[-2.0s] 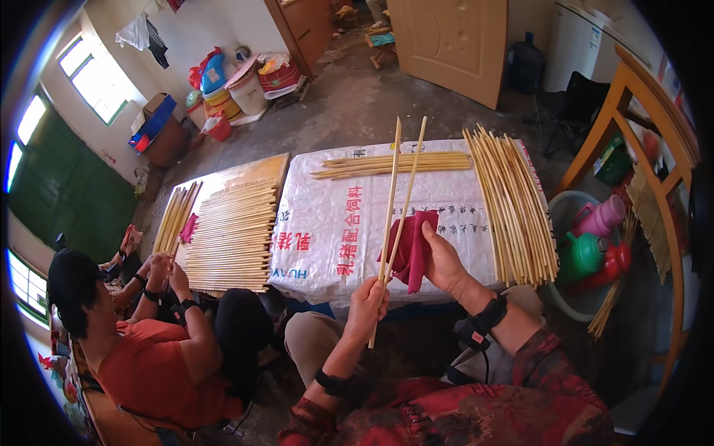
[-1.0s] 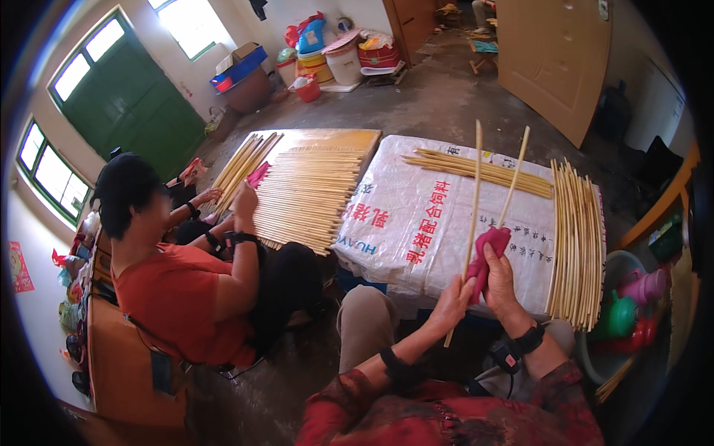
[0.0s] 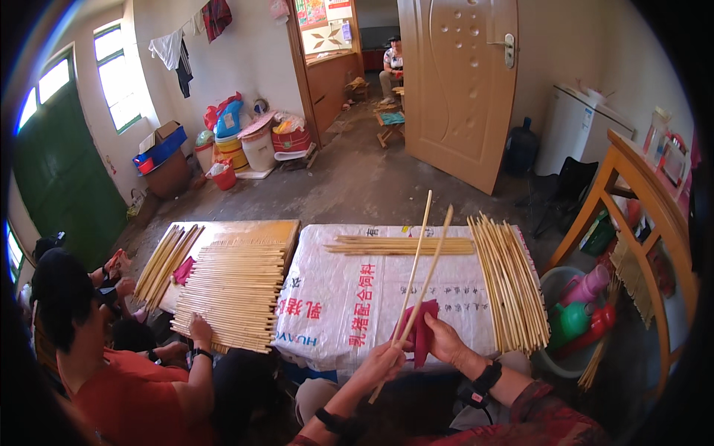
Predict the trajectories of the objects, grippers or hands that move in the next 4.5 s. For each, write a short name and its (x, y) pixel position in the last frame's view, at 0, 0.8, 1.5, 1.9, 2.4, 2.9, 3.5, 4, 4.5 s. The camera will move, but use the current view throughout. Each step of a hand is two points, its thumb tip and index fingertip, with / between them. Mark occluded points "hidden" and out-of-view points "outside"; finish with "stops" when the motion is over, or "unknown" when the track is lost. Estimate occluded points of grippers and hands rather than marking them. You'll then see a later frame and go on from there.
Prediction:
magenta cloth: (418, 328) (414, 320) (499, 243) (473, 279) (427, 308) (421, 318) (547, 236) (432, 349) (433, 347)
pair of bamboo sticks: (417, 292) (415, 292) (451, 293) (415, 274) (443, 280) (429, 280) (401, 360) (429, 276) (430, 266)
left hand: (401, 345)/(411, 349) (409, 339)/(412, 352) (414, 355)/(412, 358) (397, 338)/(393, 331) (416, 342)/(412, 330) (416, 346)/(419, 355) (357, 406)/(361, 413) (411, 358)/(416, 365) (431, 362)/(437, 370)
right hand: (429, 314)/(413, 316) (418, 316)/(410, 317) (506, 227)/(500, 232) (488, 262)/(476, 262) (430, 295)/(425, 297) (424, 305)/(418, 311) (558, 220)/(555, 223) (439, 319)/(423, 332) (423, 347)/(422, 343)

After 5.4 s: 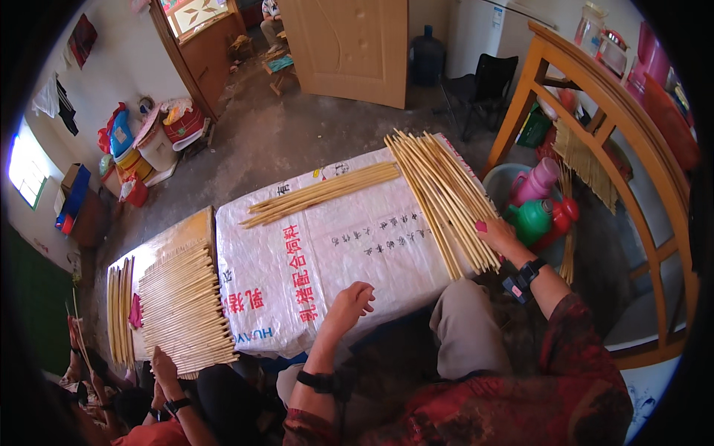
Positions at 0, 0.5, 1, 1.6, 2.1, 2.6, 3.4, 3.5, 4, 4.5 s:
magenta cloth: (482, 227) (466, 217) (368, 190) (350, 189) hidden hidden (381, 187) (384, 191) (340, 206) (353, 209)
small bundle of bamboo sticks: (322, 193) (322, 193) (322, 193) (316, 196) (313, 208) (306, 220) (315, 217) stops
left hand: (369, 291)/(372, 291) (372, 293)/(373, 294) (369, 303)/(365, 304) (368, 313)/(361, 314) (374, 313)/(368, 310) (371, 309)/(364, 308) (370, 310)/(362, 309) (370, 310)/(361, 310) (367, 308)/(361, 304) unknown
right hand: (479, 233)/(485, 229) (455, 212)/(460, 212) (372, 191)/(368, 190) (351, 189)/(343, 177) (342, 206)/(339, 200) (343, 215)/(342, 212) (348, 203)/(335, 199) (348, 204)/(337, 200) (342, 209)/(338, 199) (356, 209)/(351, 207)

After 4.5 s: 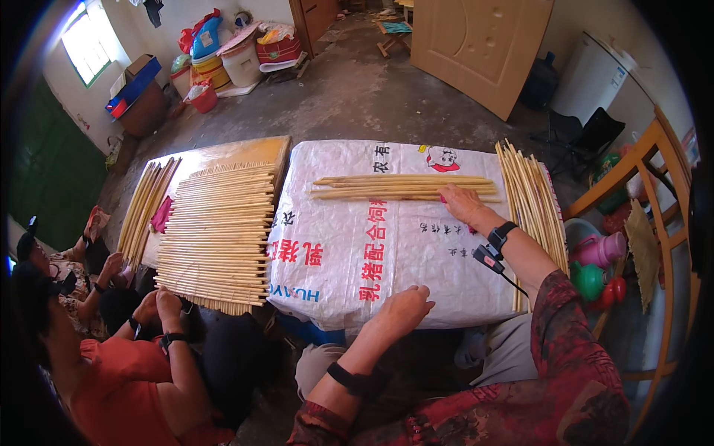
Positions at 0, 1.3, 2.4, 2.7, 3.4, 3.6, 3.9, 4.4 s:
magenta cloth: (445, 200) (500, 218) (456, 263) (447, 269) (439, 275) (442, 267) (441, 273) (424, 268)
pair of bamboo sticks: hidden (447, 118) (430, 197) (433, 204) (414, 181) (400, 198) (404, 189) (401, 202)
right hand: (449, 201)/(444, 196) (470, 191)/(467, 186) (469, 243)/(451, 219) (469, 236)/(453, 223) (455, 261)/(435, 257) (461, 254)/(447, 245) (450, 261)/(449, 250) (454, 252)/(435, 245)

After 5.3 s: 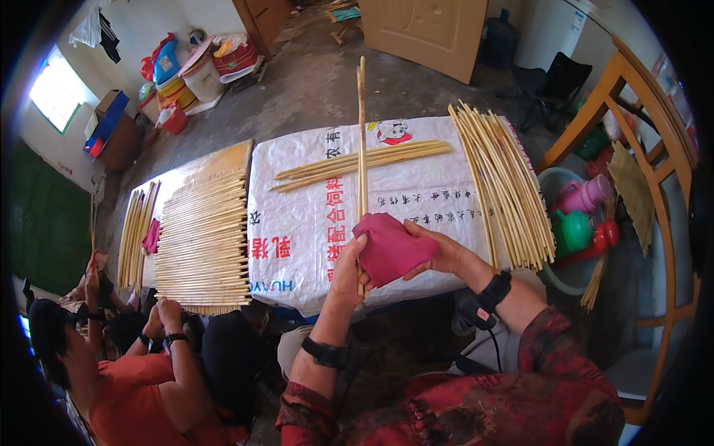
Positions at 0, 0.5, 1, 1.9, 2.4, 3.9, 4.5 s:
magenta cloth: (393, 248) (400, 240) (416, 216) (380, 231) (421, 209) (456, 175) (393, 250)
pair of bamboo sticks: (363, 178) (358, 203) (378, 181) (387, 183) (432, 171) (448, 212) (405, 220)
left hand: (361, 237)/(373, 243) (360, 236)/(372, 250) (384, 243)/(392, 245) (404, 253)/(411, 261) (427, 246)/(427, 251) (422, 297)/(420, 306) (403, 294)/(410, 303)
right hand: (412, 219)/(394, 236) (415, 219)/(405, 221) (426, 198)/(416, 201) (404, 221)/(397, 224) (420, 196)/(409, 202) (467, 156)/(450, 162) (400, 229)/(383, 235)

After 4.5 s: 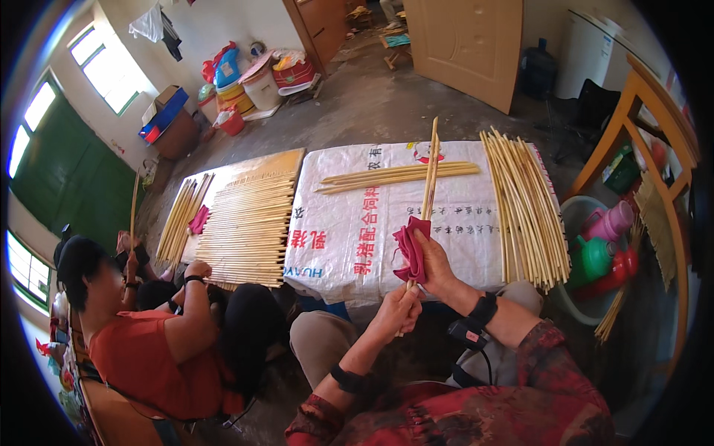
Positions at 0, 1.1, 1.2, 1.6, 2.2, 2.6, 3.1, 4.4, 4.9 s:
magenta cloth: (412, 249) (493, 188) (500, 185) (511, 178) (474, 195) (425, 235) (399, 244) (429, 229) (415, 242)
pair of bamboo sticks: (424, 223) (467, 252) (459, 268) (425, 286) (362, 189) (363, 176) (335, 180) (362, 192) (408, 216)
left hand: (414, 288)/(421, 299) (422, 336)/(428, 340) (416, 341)/(421, 344) (366, 372)/(364, 374) (378, 288)/(376, 280) (401, 242)/(398, 241) (377, 242)/(373, 241) (385, 261)/(387, 257) (417, 276)/(419, 280)
right hand: (419, 231)/(405, 235) (507, 168)/(494, 172) (513, 166)/(500, 172) (533, 173)/(521, 158) (503, 185)/(478, 171) (448, 212)/(418, 211) (427, 230)/(411, 230) (446, 214)/(435, 212) (423, 241)/(415, 240)

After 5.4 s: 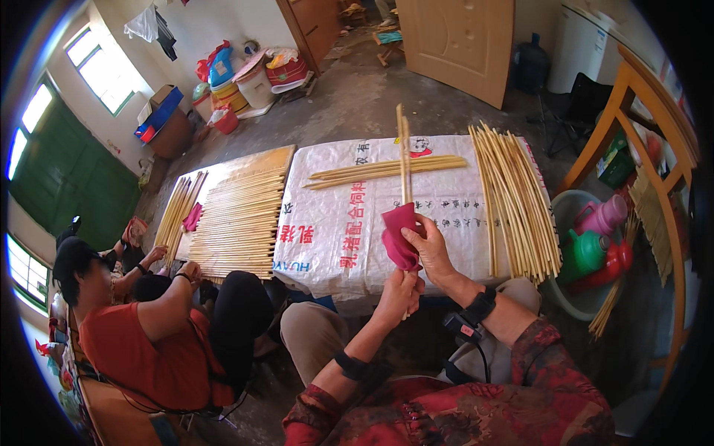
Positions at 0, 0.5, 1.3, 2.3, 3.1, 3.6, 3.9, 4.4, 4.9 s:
magenta cloth: (402, 235) (424, 224) (416, 230) (434, 193) (449, 184) (432, 198) (432, 199) (411, 218) (421, 231)
pair of bamboo sticks: (407, 206) (438, 197) (427, 213) (426, 222) (446, 212) (422, 211) (419, 202) (413, 204) (431, 204)
left hand: (415, 272)/(419, 273) (427, 273)/(428, 277) (414, 288)/(420, 295) (393, 306)/(407, 309) (390, 295)/(381, 278) (378, 293)/(367, 285) (380, 290)/(371, 285) (395, 288)/(389, 295) (415, 286)/(411, 294)
right hand: (406, 229)/(408, 220) (443, 202)/(422, 209) (433, 208)/(416, 215) (449, 180)/(432, 189) (488, 170)/(460, 162) (434, 201)/(430, 190) (448, 186)/(435, 180) (420, 210)/(413, 206) (426, 213)/(417, 213)

